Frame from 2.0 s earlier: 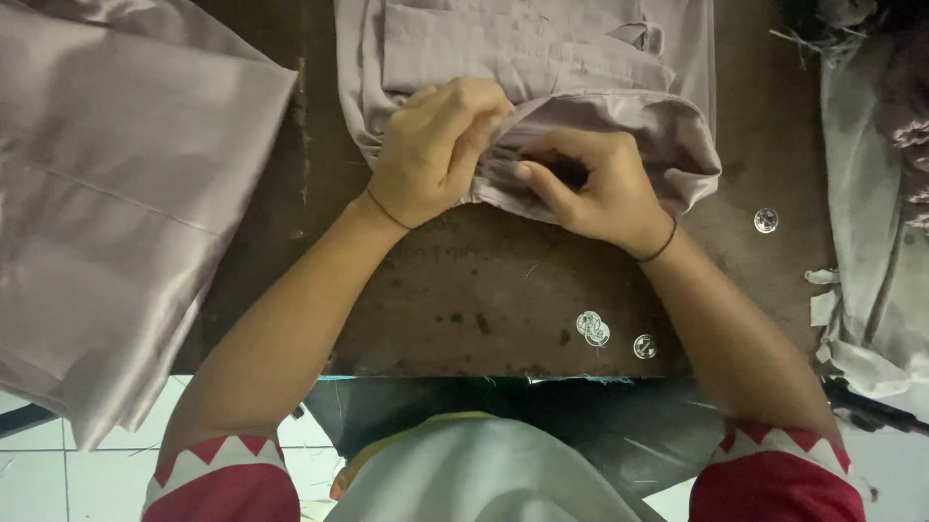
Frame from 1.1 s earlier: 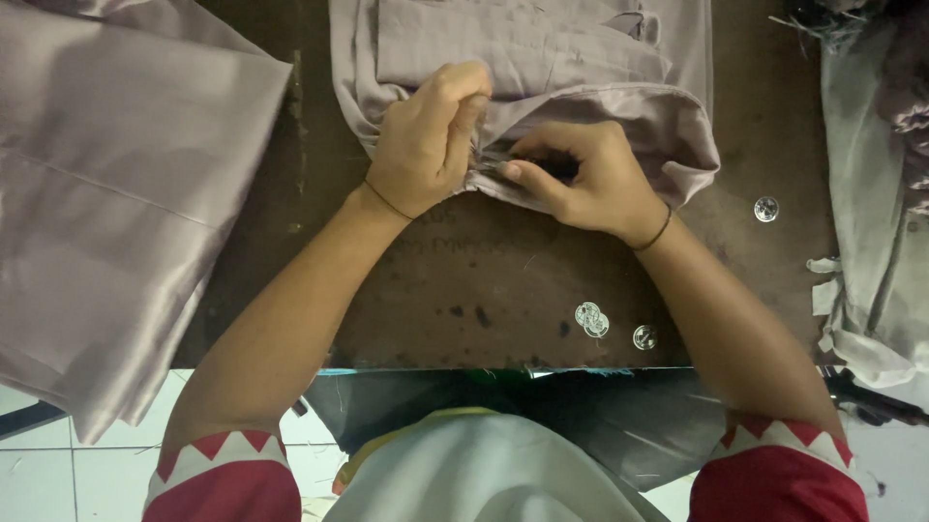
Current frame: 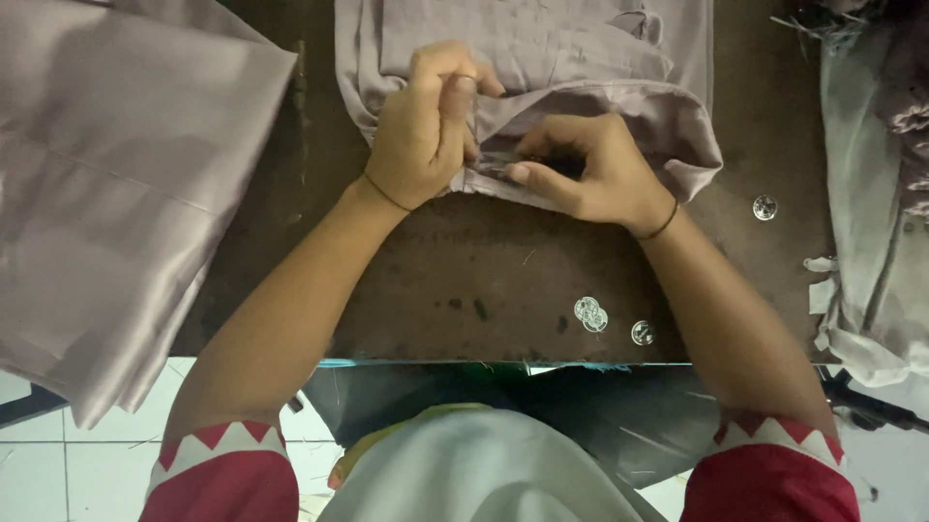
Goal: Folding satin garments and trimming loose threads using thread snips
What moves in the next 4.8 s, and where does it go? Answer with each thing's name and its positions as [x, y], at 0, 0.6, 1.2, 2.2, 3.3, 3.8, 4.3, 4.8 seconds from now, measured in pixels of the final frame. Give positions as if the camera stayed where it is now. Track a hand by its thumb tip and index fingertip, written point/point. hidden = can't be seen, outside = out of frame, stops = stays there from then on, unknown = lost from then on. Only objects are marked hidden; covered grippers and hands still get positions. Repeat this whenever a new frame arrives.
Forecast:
pale pink satin trousers: [530, 75] [528, 78] [530, 81] [529, 96] [510, 76] [511, 97] [511, 97] [520, 73]
dark blue thread snips: [534, 165] [547, 171] [502, 187] [598, 134] [535, 137] [707, 90] [792, 50] [820, 35]
left hand: [462, 84]/[472, 76] [346, 202]/[360, 185] [426, 266]/[435, 266] [376, 393]/[372, 385] [458, 85]/[446, 102] [322, 302]/[268, 343] [618, 282]/[620, 244] [627, 214]/[630, 210]
right hand: [512, 170]/[523, 167] [508, 184]/[514, 155] [496, 196]/[507, 176] [558, 130]/[576, 109] [520, 133]/[523, 118] [715, 87]/[688, 112] [728, 42]/[735, 95] [795, 35]/[756, 58]

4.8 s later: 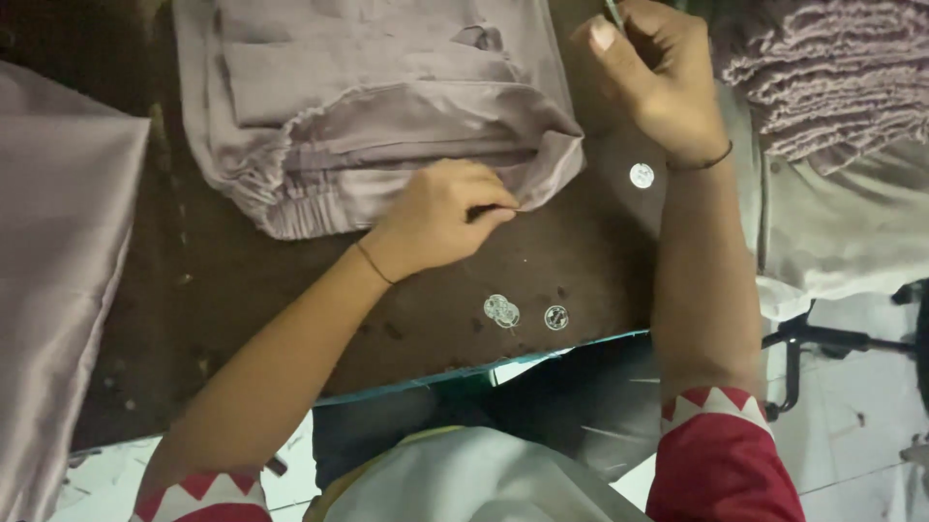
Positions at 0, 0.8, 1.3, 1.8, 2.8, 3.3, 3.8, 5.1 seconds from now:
pale pink satin trousers: [380, 101] [385, 110] [380, 99] [376, 94] [380, 91] [405, 93] [405, 93] [390, 98]
dark blue thread snips: [618, 20] [586, 157] [559, 154] [558, 161] [564, 151] [622, 47] [600, 50] [638, 165]
left hand: [512, 213]/[514, 208] [494, 164]/[497, 169] [499, 164]/[501, 168] [497, 160]/[502, 162] [485, 147]/[492, 149] [136, 444]/[151, 472] [351, 242]/[291, 199] [261, 262]/[262, 204]
right hand: [593, 24]/[578, 50] [562, 196]/[556, 168] [532, 184]/[544, 172] [529, 190]/[536, 168] [533, 175]/[537, 152] [570, 48]/[582, 37] [564, 45]/[586, 12] [615, 215]/[578, 161]

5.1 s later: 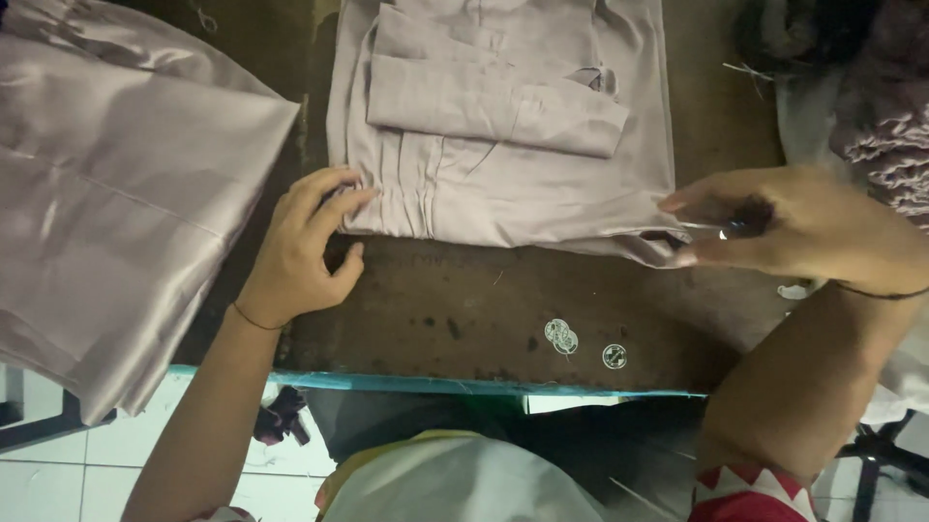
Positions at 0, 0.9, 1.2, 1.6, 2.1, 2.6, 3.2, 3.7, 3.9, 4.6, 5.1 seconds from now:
pale pink satin trousers: [501, 123] [501, 82] [497, 78] [498, 66] [498, 65] [499, 75] [577, 124] [511, 76] [504, 59] [501, 64] [523, 69]
dark blue thread snips: [726, 226] [685, 151] [698, 137] [705, 131] [702, 135] [697, 134] hidden hidden hidden [447, 97] [446, 89]
left hand: [354, 244]/[370, 194] [385, 72]/[375, 73] [358, 69]/[346, 42] [436, 165]/[438, 159] [418, 136]/[429, 124] [400, 148]/[399, 151] [320, 456]/[329, 461] [259, 332]/[270, 317] [267, 340]/[260, 336] [289, 333]/[280, 324] [324, 390]/[333, 395]
right hand: [692, 270]/[663, 211] [640, 175]/[649, 165] [664, 154]/[677, 140] [668, 152]/[679, 138] [664, 150]/[677, 143] [661, 147]/[677, 145] [709, 96]/[712, 118] [693, 125]/[696, 152] [695, 120]/[699, 123] [421, 88]/[432, 68] [427, 90]/[439, 76]

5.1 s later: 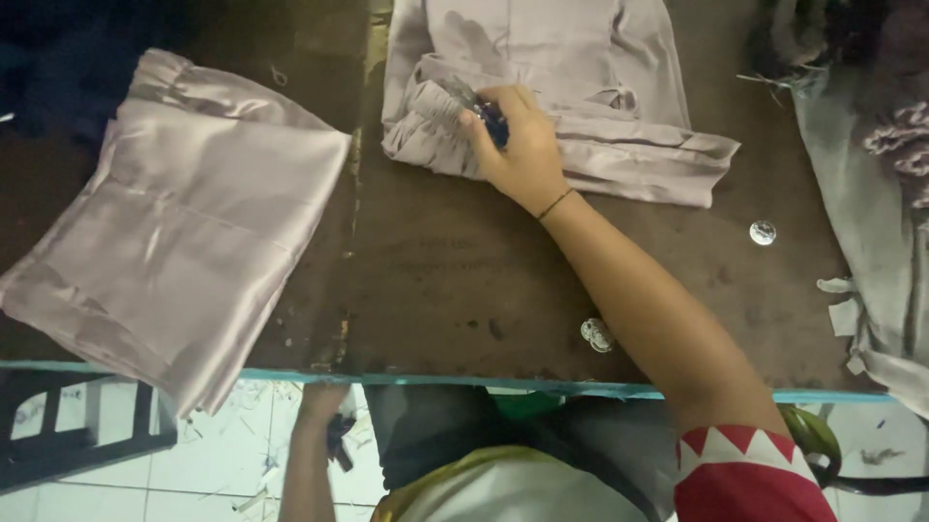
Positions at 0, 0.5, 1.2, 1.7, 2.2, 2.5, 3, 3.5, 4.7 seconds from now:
pale pink satin trousers: [552, 90] [572, 104] [538, 86] [536, 83] [528, 85] [531, 85] [525, 88] [558, 96] [532, 148]
dark blue thread snips: [483, 113] [496, 116] [482, 124] [476, 127] [473, 136] [493, 125] [587, 48] [765, 174] [741, 274]
left hand: [375, 400]/[383, 405] [431, 153]/[434, 122] [427, 152]/[424, 148] [414, 118]/[412, 120] [422, 119]/[418, 120] [401, 119]/[398, 120] [312, 474]/[325, 437] [455, 120]/[439, 47] [407, 248]/[398, 227]
right hand: [467, 115]/[477, 103] [477, 114]/[485, 95] [464, 129]/[475, 109] [463, 139]/[473, 116] [463, 145]/[469, 129] [480, 122]/[477, 122] [620, 19]/[563, 55] [731, 169]/[741, 161] [714, 272]/[715, 269]

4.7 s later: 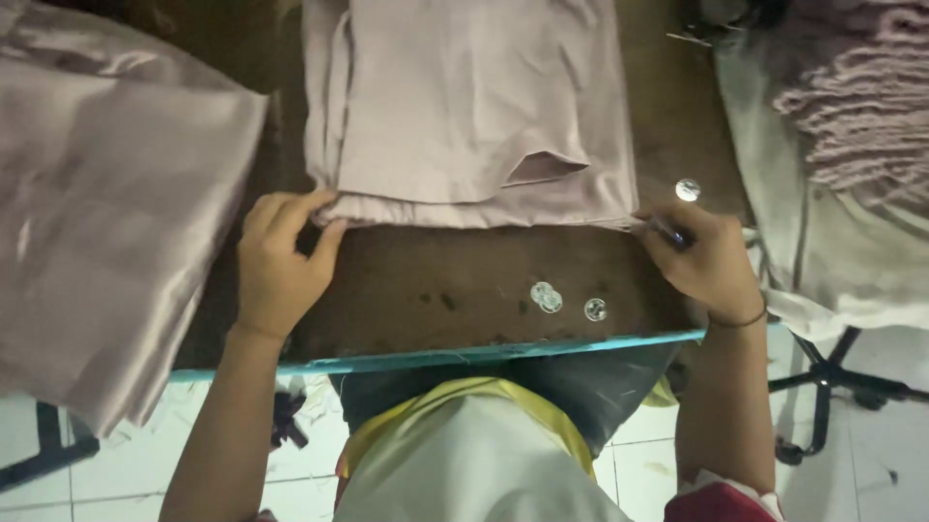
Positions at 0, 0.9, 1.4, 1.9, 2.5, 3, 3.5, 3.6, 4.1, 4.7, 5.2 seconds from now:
pale pink satin trousers: [472, 109] [466, 137] [461, 138] [459, 114] [476, 115] [488, 142] [515, 114] [522, 129] [494, 179] [472, 188] [490, 181]
dark blue thread snips: [666, 231] [600, 176] [613, 210] [600, 180] [727, 94] [755, 95] [768, 75] [769, 72] [734, 94] [727, 99] [646, 91]
left hand: [344, 221]/[331, 198] [384, 211]/[382, 196] [376, 231]/[371, 213] [362, 256]/[336, 217] [367, 155]/[367, 175] outside outside [549, 147]/[553, 125] [480, 317]/[476, 282] [318, 272]/[306, 254] [375, 92]/[367, 66]
right hand: [644, 230]/[644, 227] [583, 189]/[584, 171] [589, 233]/[585, 200] [565, 199]/[587, 188] [694, 82]/[713, 72] [731, 75]/[742, 110] [728, 67]/[728, 111] [728, 65]/[737, 108] [701, 75]/[718, 126] [689, 76]/[716, 129] [611, 110]/[647, 112]

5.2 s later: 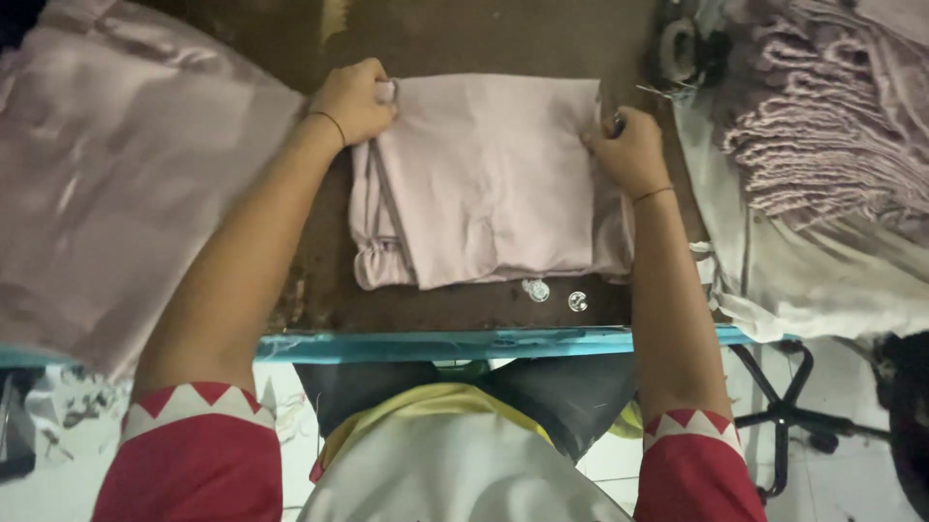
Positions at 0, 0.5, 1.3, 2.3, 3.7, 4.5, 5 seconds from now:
pale pink satin trousers: [486, 181] [454, 160] [462, 191] [464, 213] [41, 178] [109, 148] [211, 156]
dark blue thread snips: [613, 123] [649, 233] [567, 371] [632, 167] [287, 64] [692, 174] [666, 188]
left hand: [391, 107]/[385, 87] [424, 91]/[415, 96] [351, 191]/[338, 176] [376, 218]/[357, 210] outside [184, 102]/[149, 41] [427, 119]/[420, 49]
right hand: [584, 138]/[614, 140] [615, 241]/[614, 236] [544, 388]/[568, 384] [603, 188]/[629, 191] [261, 102]/[300, 94] [686, 159]/[665, 190] [655, 179]/[664, 194]

